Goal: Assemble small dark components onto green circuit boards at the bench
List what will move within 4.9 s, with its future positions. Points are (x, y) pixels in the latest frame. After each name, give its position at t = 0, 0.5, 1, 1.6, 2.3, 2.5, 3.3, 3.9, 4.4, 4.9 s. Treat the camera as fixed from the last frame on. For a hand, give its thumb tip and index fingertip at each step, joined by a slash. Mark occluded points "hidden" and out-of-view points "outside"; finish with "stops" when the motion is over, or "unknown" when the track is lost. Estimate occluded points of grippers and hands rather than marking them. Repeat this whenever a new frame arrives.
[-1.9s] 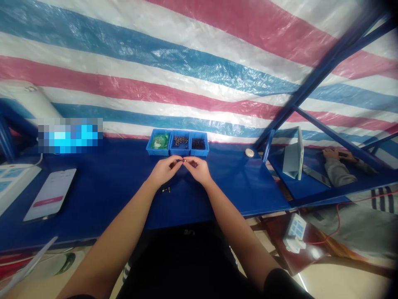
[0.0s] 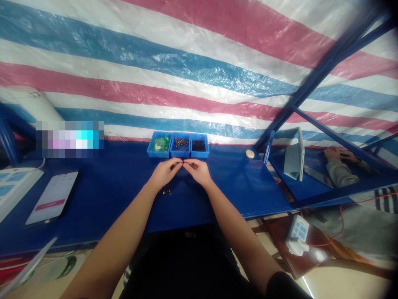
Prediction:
left hand: (181, 165)/(182, 164) (182, 166)/(182, 164) (182, 165)/(182, 163) (181, 165)/(183, 167) (172, 158)/(173, 159) (172, 159)/(173, 161) (183, 168)/(184, 165) (182, 167)/(183, 165) stops
right hand: (184, 166)/(184, 162) (185, 165)/(184, 161) (185, 165)/(184, 161) (185, 163)/(185, 161) (177, 172)/(175, 166) (175, 172)/(173, 165) (183, 163)/(186, 164) (184, 164)/(185, 165) (184, 164)/(183, 161) (184, 166)/(183, 161)

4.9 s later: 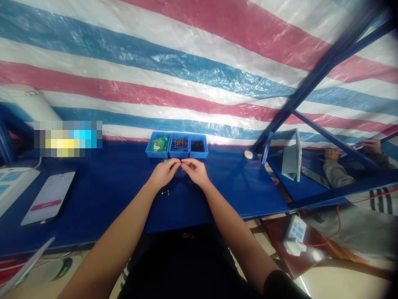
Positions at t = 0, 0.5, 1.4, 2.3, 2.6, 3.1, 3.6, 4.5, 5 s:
left hand: (179, 165)/(181, 166) (180, 166)/(181, 162) (180, 165)/(181, 165) (180, 165)/(181, 163) (180, 166)/(181, 161) (180, 167)/(181, 167) (179, 165)/(181, 166) (178, 172)/(179, 173) (179, 170)/(172, 162)

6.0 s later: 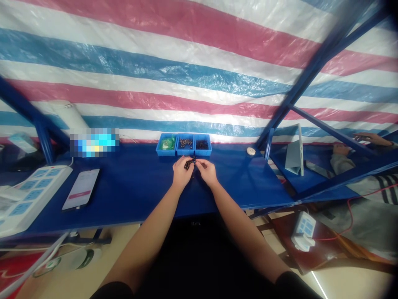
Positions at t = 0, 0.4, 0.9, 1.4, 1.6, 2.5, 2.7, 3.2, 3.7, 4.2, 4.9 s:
small dark component: (195, 161) (192, 162) (193, 162) (193, 158) (192, 146) hidden hidden hidden hidden hidden hidden
right hand: (198, 162)/(196, 160) (194, 165)/(193, 161) (195, 165)/(194, 161) (193, 156)/(193, 156) (194, 144)/(195, 137) (194, 173)/(193, 173) (195, 172)/(193, 172) (197, 166)/(196, 166) stops

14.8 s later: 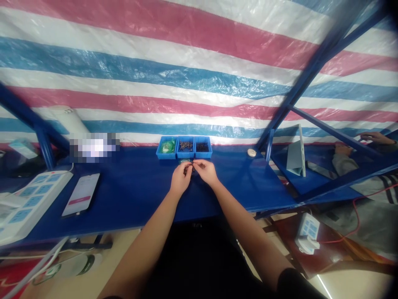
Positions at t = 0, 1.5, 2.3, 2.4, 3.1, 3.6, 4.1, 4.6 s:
right hand: (194, 164)/(193, 161) (194, 174)/(191, 172) (197, 169)/(196, 169) (197, 169)/(196, 169) (197, 168)/(195, 165) (195, 170)/(193, 166) stops

